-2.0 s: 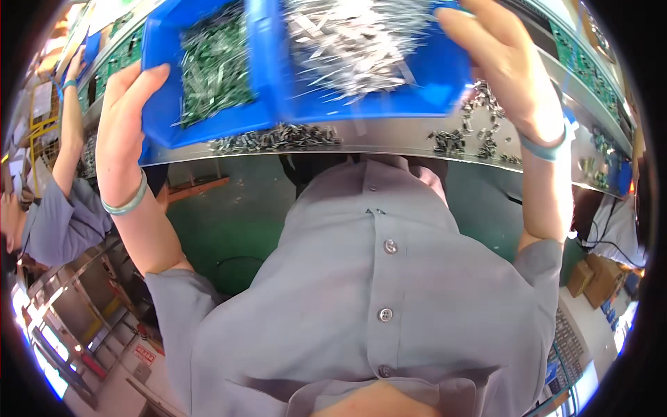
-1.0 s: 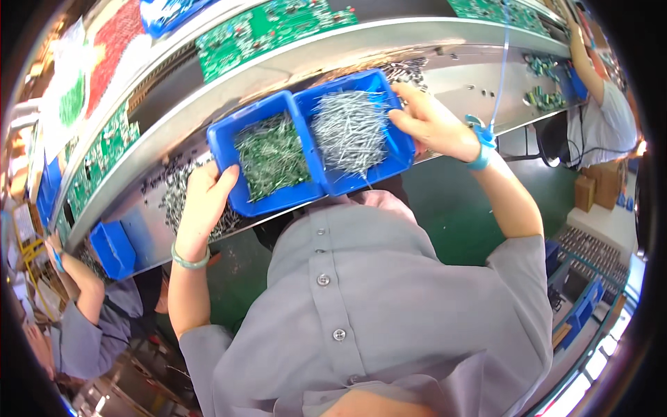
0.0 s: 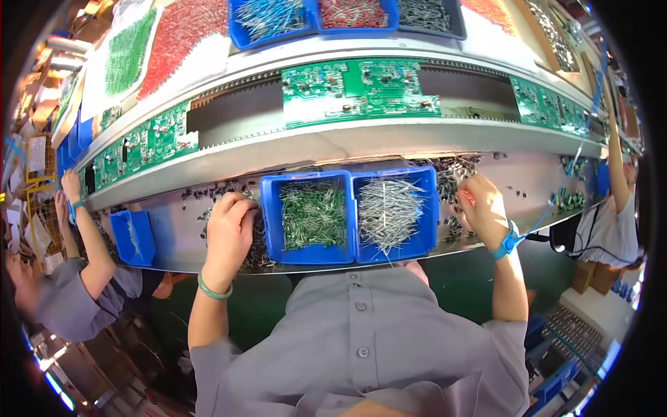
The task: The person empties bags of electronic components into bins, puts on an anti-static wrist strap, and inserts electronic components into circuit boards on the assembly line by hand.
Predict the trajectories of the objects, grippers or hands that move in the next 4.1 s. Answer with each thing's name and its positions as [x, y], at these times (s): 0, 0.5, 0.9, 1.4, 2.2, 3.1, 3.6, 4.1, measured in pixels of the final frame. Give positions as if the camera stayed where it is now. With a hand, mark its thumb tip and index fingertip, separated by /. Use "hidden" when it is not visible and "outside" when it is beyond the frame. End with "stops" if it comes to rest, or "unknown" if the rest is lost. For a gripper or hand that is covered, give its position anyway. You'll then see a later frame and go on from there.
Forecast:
small black capacitor: hidden [461, 179] [384, 78] [376, 79] [383, 79] stops
left hand: [252, 212]/[254, 206] [251, 210]/[252, 204] [245, 222]/[244, 218] [260, 184]/[263, 175] [301, 82]/[309, 79] [324, 230]/[329, 220] [315, 226]/[325, 219] [304, 184]/[311, 172]
right hand: [463, 194]/[463, 190] [467, 181]/[464, 175] [392, 80]/[388, 73] [390, 83]/[382, 75] [317, 243]/[316, 237] [401, 99]/[391, 86] [405, 94]/[394, 82] [401, 103]/[388, 87]

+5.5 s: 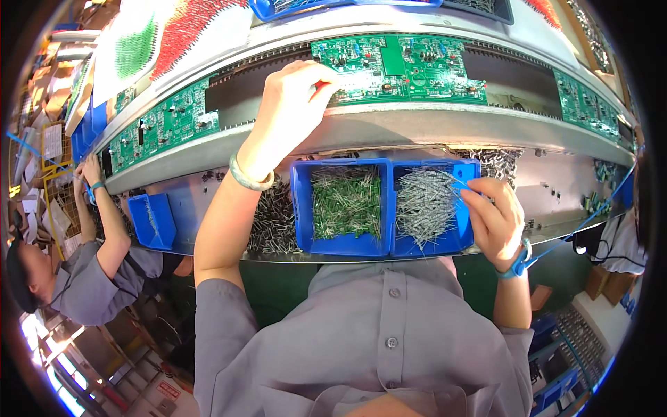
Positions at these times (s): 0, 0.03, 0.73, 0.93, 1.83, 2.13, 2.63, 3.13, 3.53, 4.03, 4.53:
gray resistor: hidden hidden hidden [421, 247] [476, 163] [451, 67] [440, 71] [440, 77] [435, 79] stops
left hand: [331, 84]/[332, 80] [332, 85]/[332, 80] [335, 81]/[342, 73] [336, 85]/[345, 76] [405, 256]/[407, 249] [400, 253]/[404, 245] [403, 250]/[418, 236] [391, 223]/[417, 205] [359, 135]/[369, 128] [344, 74]/[342, 63] [341, 82]/[340, 73]
right hand: [468, 201]/[465, 190] [468, 204]/[467, 193] [463, 246]/[458, 232] [438, 266]/[436, 253] [480, 172]/[473, 156] [460, 72]/[459, 69] [449, 74]/[447, 68] [449, 79]/[446, 74] [446, 82]/[443, 78] stops

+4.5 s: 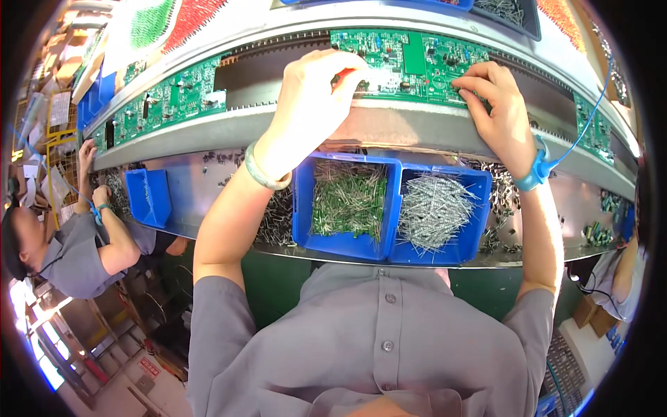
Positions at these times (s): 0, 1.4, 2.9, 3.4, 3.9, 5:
green circuit board: [413, 67] [413, 67] [596, 133] [612, 143] stops
green circuit board: [167, 102] [167, 102] [181, 96] [366, 60] [384, 64] [377, 66]
left hand: [358, 74]/[358, 65] [360, 81]/[363, 74] [180, 116]/[162, 102] [329, 124]/[323, 78] [351, 130]/[365, 85] [347, 109]/[347, 84]
right hand: [467, 91]/[461, 82] [465, 93]/[460, 84] [600, 142]/[601, 141] [563, 48]/[557, 42] [523, 11]/[521, 4] [543, 10]/[548, 10]

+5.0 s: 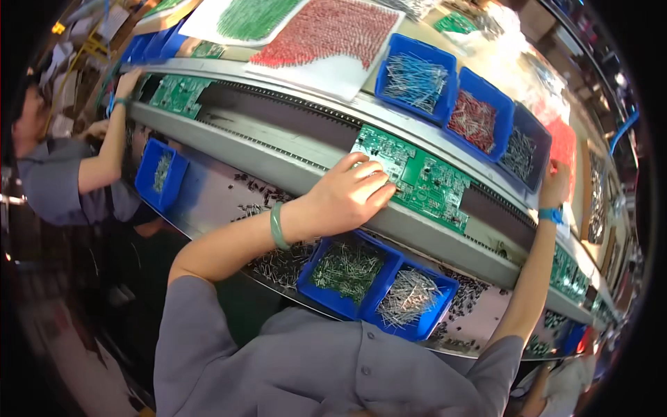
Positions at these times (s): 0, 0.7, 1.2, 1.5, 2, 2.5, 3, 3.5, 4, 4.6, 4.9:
left hand: [378, 199]/[389, 183] [362, 73]/[368, 67] [355, 68]/[351, 58] [352, 60]/[350, 51] [350, 56]/[344, 51] [405, 178]/[407, 175] [402, 178]/[404, 175] [403, 184]/[408, 181] [403, 188]/[407, 186] [415, 112]/[405, 102] [420, 64]/[413, 69]
right hand: [549, 163]/[553, 163] [490, 250]/[493, 246] [472, 224]/[473, 221] [472, 223]/[475, 217] [474, 218]/[476, 219] [474, 169]/[484, 170] [412, 81]/[418, 79] [418, 81]/[416, 78] [410, 56]/[403, 53] [484, 154]/[481, 141] [474, 182]/[475, 170]

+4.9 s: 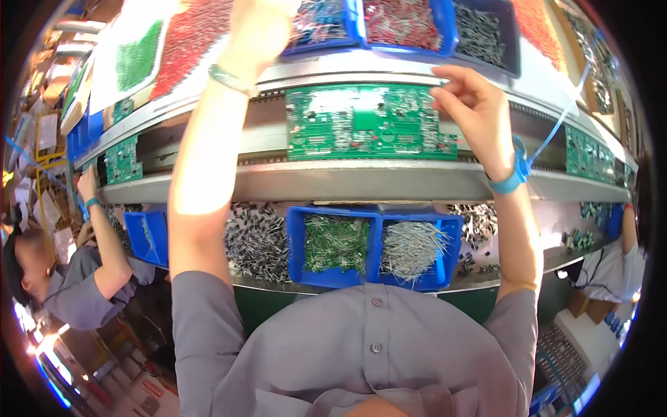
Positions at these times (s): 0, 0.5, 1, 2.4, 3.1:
left hand: outside/[292, 4] outside/[284, 7] [265, 5]/[263, 7] [308, 119]/[315, 107] [307, 100]/[312, 74]
right hand: [438, 93]/[433, 78] [426, 98]/[423, 85] [425, 98]/[423, 83] [431, 92]/[432, 87] [430, 92]/[432, 86]

